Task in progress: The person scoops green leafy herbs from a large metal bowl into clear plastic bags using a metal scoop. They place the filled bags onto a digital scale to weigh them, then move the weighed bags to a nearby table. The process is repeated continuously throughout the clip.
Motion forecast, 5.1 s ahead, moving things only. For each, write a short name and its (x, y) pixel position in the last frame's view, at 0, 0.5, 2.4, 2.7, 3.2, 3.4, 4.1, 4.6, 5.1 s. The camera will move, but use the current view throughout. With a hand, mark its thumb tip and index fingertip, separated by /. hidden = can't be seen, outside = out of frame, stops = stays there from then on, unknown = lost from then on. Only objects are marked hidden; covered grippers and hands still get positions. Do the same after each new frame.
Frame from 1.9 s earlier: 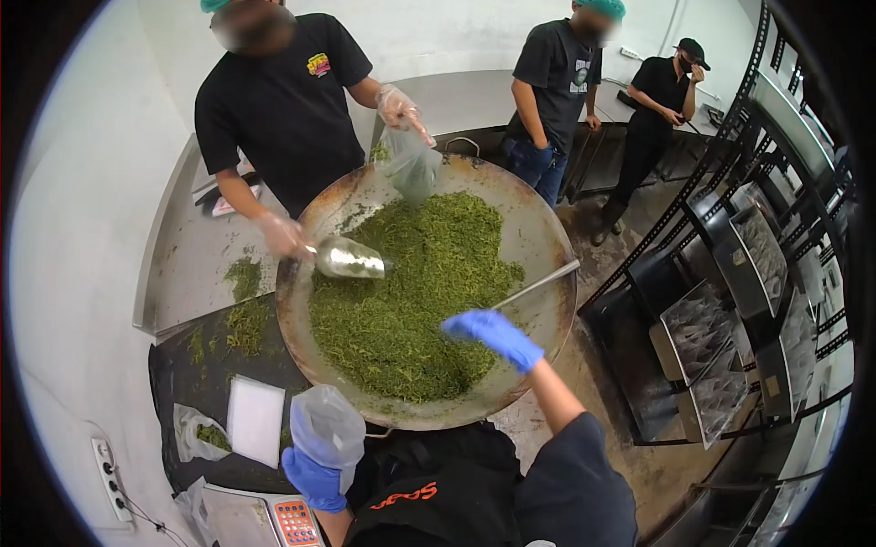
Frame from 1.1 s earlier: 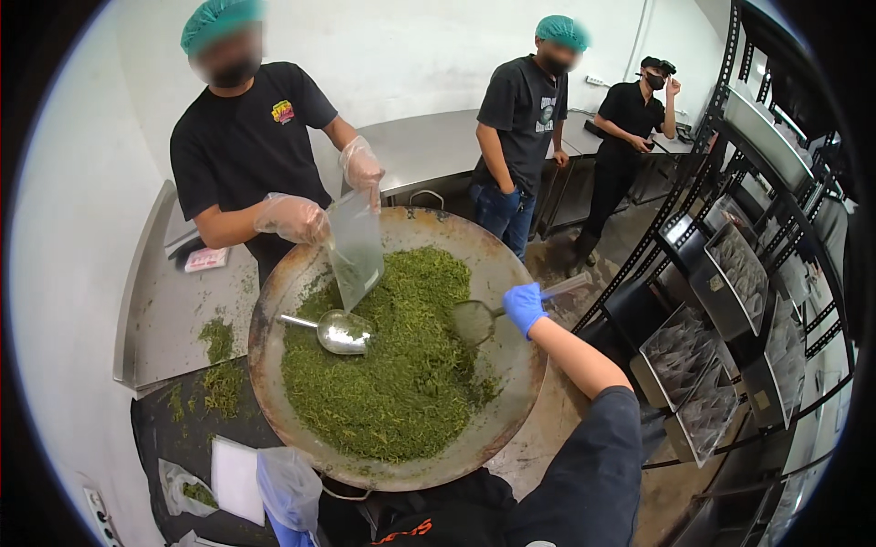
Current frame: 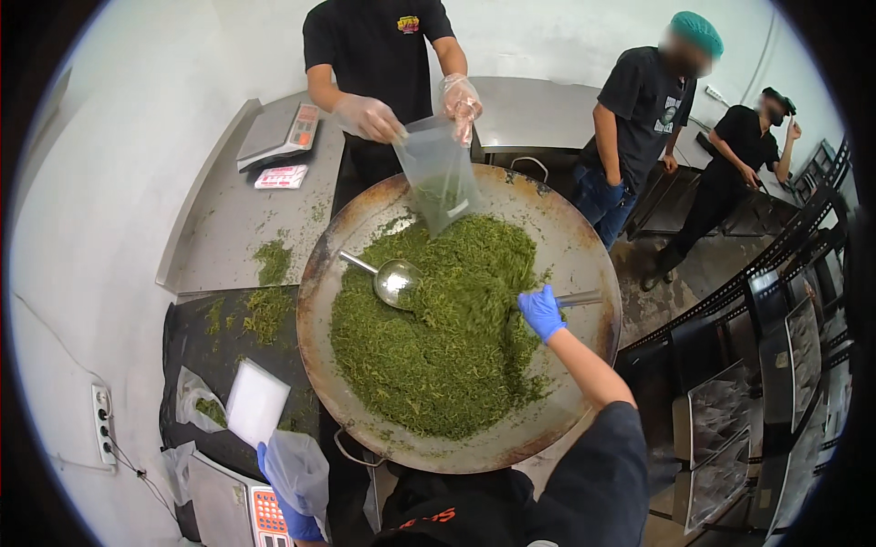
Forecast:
long-handled metal spatula: (527, 304) (544, 323) (568, 259) (627, 257) (523, 335) (568, 314) (604, 281) (594, 294) (558, 314)
clear plastic bag: (298, 473) (305, 456) (454, 347) (439, 343) (369, 363) (385, 358) (457, 342) (418, 336) (398, 344)
left hand: (278, 455)/(270, 439) (319, 445)/(278, 422) (478, 357)/(452, 282) (453, 361)/(424, 284) (388, 408)/(339, 335) (398, 397)/(354, 319) (484, 343)/(432, 275) (448, 359)/(401, 287) (425, 355)/(384, 302)
right hand: (523, 302)/(526, 305) (540, 325)/(541, 331) (547, 271)/(555, 274) (618, 242)/(623, 250) (517, 329)/(522, 335) (573, 302)/(582, 312) (597, 270)/(607, 283) (590, 287)/(591, 293) (563, 303)/(572, 310)

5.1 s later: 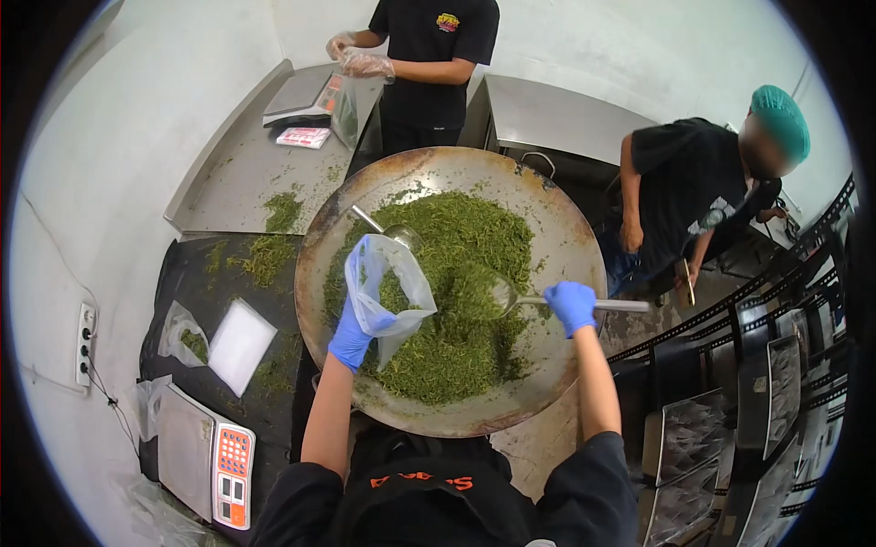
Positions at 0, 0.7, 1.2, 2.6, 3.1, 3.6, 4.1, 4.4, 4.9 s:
long-handled metal spatula: (545, 301) (528, 242) (525, 319) (480, 339) (480, 339) (480, 339) (480, 339) (480, 339) (529, 317)
clear plastic bag: (390, 293) (389, 293) (392, 293) (406, 276) (148, 412) (186, 447) stops
left hand: (414, 307)/(386, 247) (414, 301)/(370, 241) (424, 330)/(368, 246) (370, 248)/(371, 245) (128, 426)/(131, 433) (264, 445)/(255, 444) (270, 451)/(273, 452) (261, 466)/(262, 467) (277, 451)/(275, 452)
right hand: (551, 290)/(559, 299) (534, 205)/(557, 238) (520, 304)/(526, 308) (453, 229)/(456, 228) (126, 361)/(120, 362) (230, 358)/(225, 341) (197, 383)/(194, 386) (243, 338)/(240, 337) (553, 317)/(564, 309)

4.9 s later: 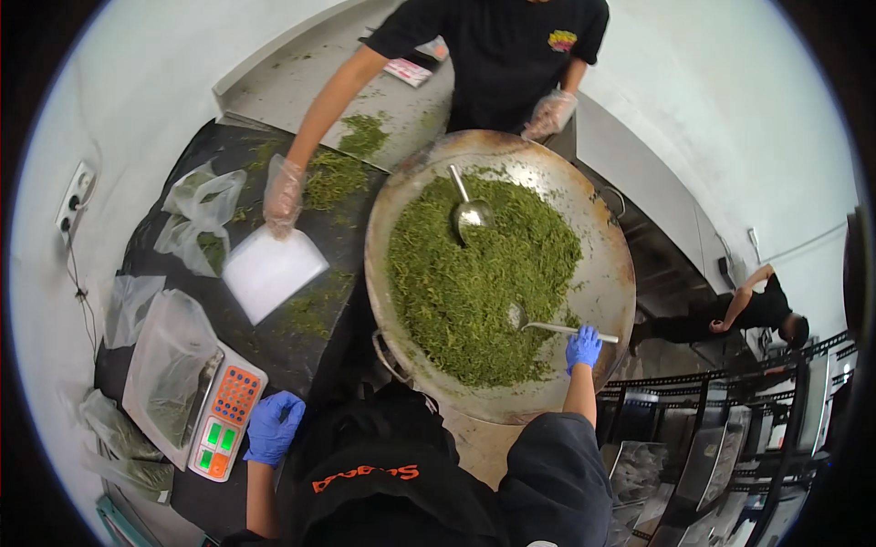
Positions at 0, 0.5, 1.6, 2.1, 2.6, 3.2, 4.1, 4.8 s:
long-handled metal spatula: (557, 328) (557, 333) (578, 311) (409, 271) (258, 303) (180, 273) (535, 352) (539, 358)
left hand: (302, 407)/(297, 408) (360, 399)/(354, 398) (356, 385)/(350, 386) (319, 400)/(314, 398) (289, 431)/(288, 431) (283, 431)/(281, 431) (249, 381)/(242, 379) (267, 413)/(262, 413)
right hand: (574, 335)/(583, 331) (556, 323)/(560, 337) (591, 307)/(592, 321) (449, 231)/(469, 249) (279, 256)/(306, 263) (206, 229)/(221, 225) (570, 330)/(580, 330) (480, 307)/(489, 288)

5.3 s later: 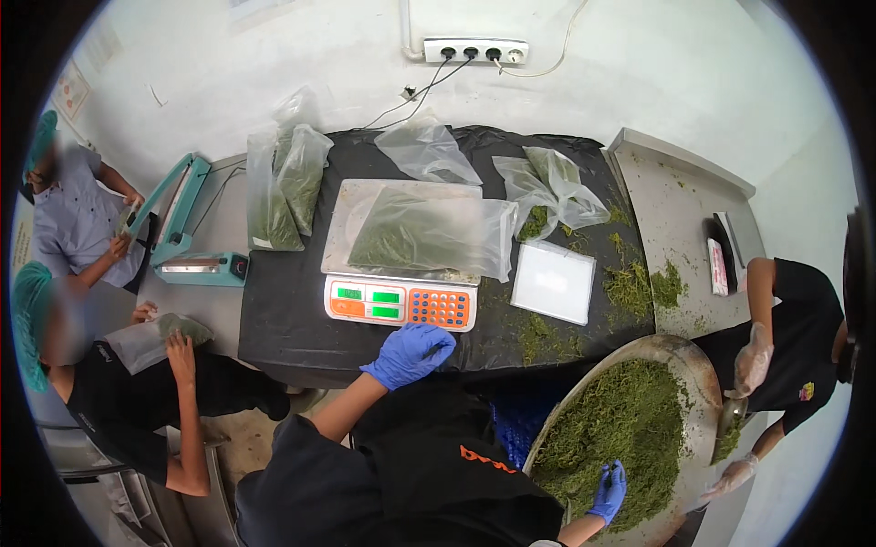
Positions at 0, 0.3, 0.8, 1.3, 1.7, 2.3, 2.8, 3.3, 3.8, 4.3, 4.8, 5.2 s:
clear plastic bag: (430, 232) (430, 232) (430, 232) (430, 232) (430, 232) (442, 235) (301, 202) (268, 218) (281, 225) (306, 231) stops
left hand: (448, 350)/(447, 344) (433, 347)/(432, 342) (421, 357)/(419, 352) (430, 356)/(428, 351) (498, 353)/(495, 346) (460, 226)/(462, 220) (235, 138)/(226, 131) (249, 182)/(237, 174) (263, 175)/(246, 162) (536, 286)/(539, 283) (543, 295)/(550, 295) (552, 330)/(559, 320)
right hand: (618, 467)/(618, 462) (652, 464)/(652, 459) (517, 238)/(509, 229) (615, 333)/(612, 327) (583, 466)/(592, 465) (586, 487)/(597, 484) (560, 480)/(567, 475) (574, 482)/(573, 481) (602, 464)/(598, 465) (643, 304)/(656, 304) (601, 325)/(610, 316) (565, 329)/(571, 324)

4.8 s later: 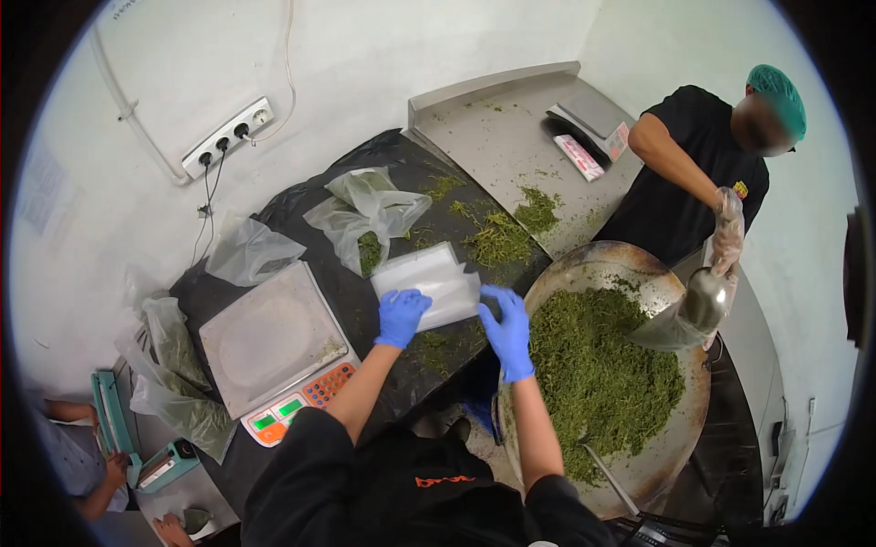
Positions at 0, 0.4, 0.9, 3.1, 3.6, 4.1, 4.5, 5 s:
long-handled metal spatula: (602, 469) (602, 469) (602, 469) (654, 465) (659, 460) (642, 446) (649, 432) (624, 428)
clear plastic bag: (435, 293) (424, 307) (434, 320) (502, 401) (472, 390) (490, 392) (480, 392) (517, 382)
left hand: (422, 306)/(428, 302) (442, 339)/(442, 327) (404, 314)/(401, 310) (518, 406)/(526, 368) (497, 395)/(482, 354) (518, 393)/(512, 358) (507, 391)/(494, 349) (529, 383)/(527, 336)
right hand: (484, 305)/(487, 291) (460, 324)/(462, 316) (469, 326)/(467, 325) (655, 460)/(651, 463) (665, 455)/(662, 457) (654, 442)/(648, 456) (653, 423)/(649, 427) (627, 420)/(623, 431)

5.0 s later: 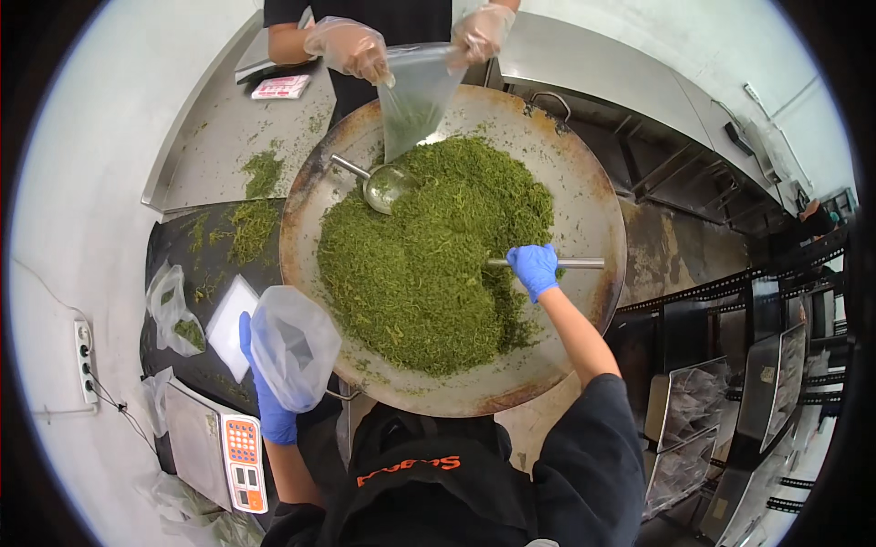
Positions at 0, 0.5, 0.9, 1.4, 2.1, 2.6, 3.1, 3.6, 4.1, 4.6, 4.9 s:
long-handled metal spatula: (517, 263) (544, 263) (564, 286) (557, 307) (507, 320) (572, 282) (593, 275) (544, 299) (579, 293) (514, 361) (514, 361)
clear plastic bag: (294, 347) (321, 287) (399, 256) (425, 264) (353, 236) (337, 254) (408, 270) (432, 279) (419, 266) (422, 278) (436, 267)
left hand: (292, 345)/(250, 315) (344, 307)/(285, 243) (428, 277)/(382, 204) (447, 269)/(435, 190) (370, 251)/(333, 166) (342, 272)/(315, 184) (435, 275)/(403, 193) (463, 287)/(436, 197) (428, 298)/(412, 210) (433, 311)/(441, 227) (379, 233)/(390, 220)
right hand: (513, 253)/(522, 266) (563, 240)/(573, 254) (571, 241)/(580, 261) (522, 210)/(534, 216) (510, 304)/(514, 309) (591, 259)/(599, 272) (613, 237)/(622, 257) (552, 212)/(563, 219) (583, 267)/(590, 271) (460, 239)/(437, 251) (480, 229)/(458, 228)

